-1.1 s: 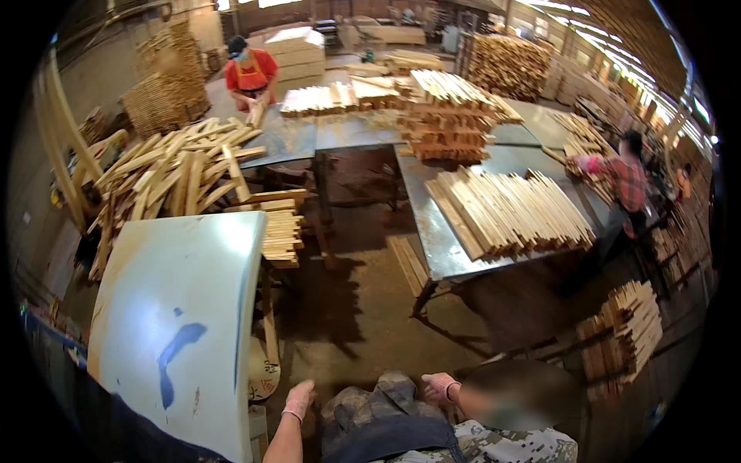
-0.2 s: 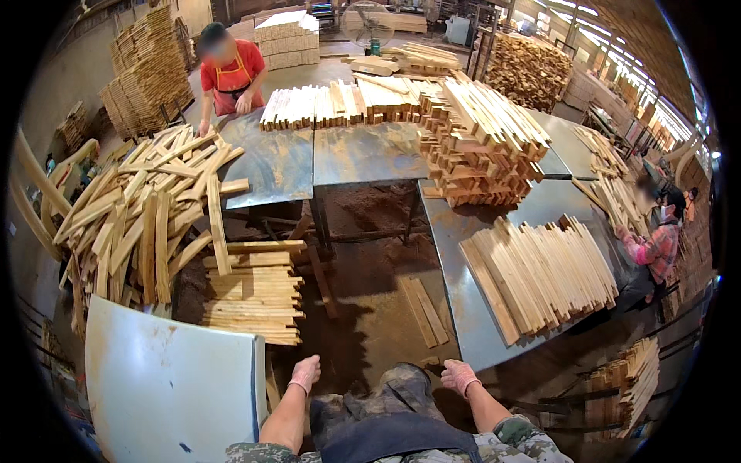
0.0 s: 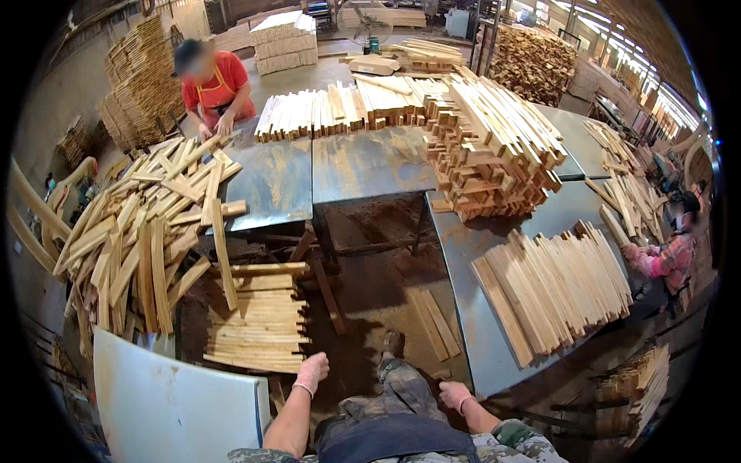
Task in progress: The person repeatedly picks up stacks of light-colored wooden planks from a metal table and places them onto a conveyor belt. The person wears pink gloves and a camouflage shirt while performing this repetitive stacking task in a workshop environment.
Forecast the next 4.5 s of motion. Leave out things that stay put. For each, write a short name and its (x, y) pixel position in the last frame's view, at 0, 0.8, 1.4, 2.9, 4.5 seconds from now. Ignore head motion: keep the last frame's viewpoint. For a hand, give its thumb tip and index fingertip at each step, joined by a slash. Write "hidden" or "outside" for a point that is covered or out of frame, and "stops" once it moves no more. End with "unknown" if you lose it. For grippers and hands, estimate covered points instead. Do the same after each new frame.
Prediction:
bundle of light wooden planks: (332, 110) (332, 110) (332, 110) (329, 164) (329, 195)
wide tan wooden plank: (336, 101) (336, 101) (336, 101) (342, 149) (356, 175)
left hand: (319, 357)/(321, 362) (317, 247)/(314, 250) (287, 151)/(274, 156) (296, 240)/(291, 241) (294, 215)/(293, 218)
right hand: (437, 394)/(439, 393) (381, 215)/(382, 218) (342, 143)/(358, 132) (377, 221)/(387, 206) (394, 197)/(388, 201)

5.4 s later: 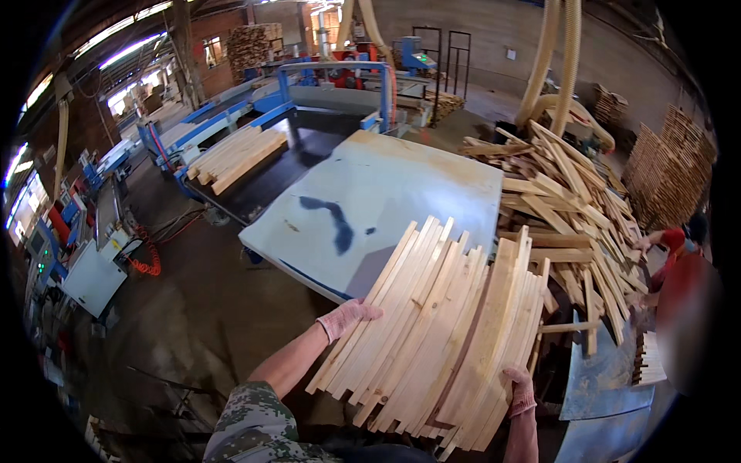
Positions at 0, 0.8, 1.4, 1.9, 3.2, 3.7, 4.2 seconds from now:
bundle of light wooden planks: (434, 336) (347, 236) (278, 178) (271, 177) (256, 172) stops
wide tan wooden plank: (484, 333) (374, 226) (283, 157) (277, 164) (254, 148) (259, 152) (257, 156)
left hand: (384, 313)/(389, 308) (321, 212)/(307, 198) (261, 183)/(253, 172) (260, 183)/(256, 170) (261, 171)/(268, 173) (268, 175)/(272, 175) (263, 179)/(269, 177)
right hand: (512, 369)/(508, 361) (421, 263)/(425, 262) (316, 186)/(323, 187) (297, 188)/(323, 197) (315, 187)/(333, 175) (312, 181)/(327, 168) (269, 183)/(278, 183)

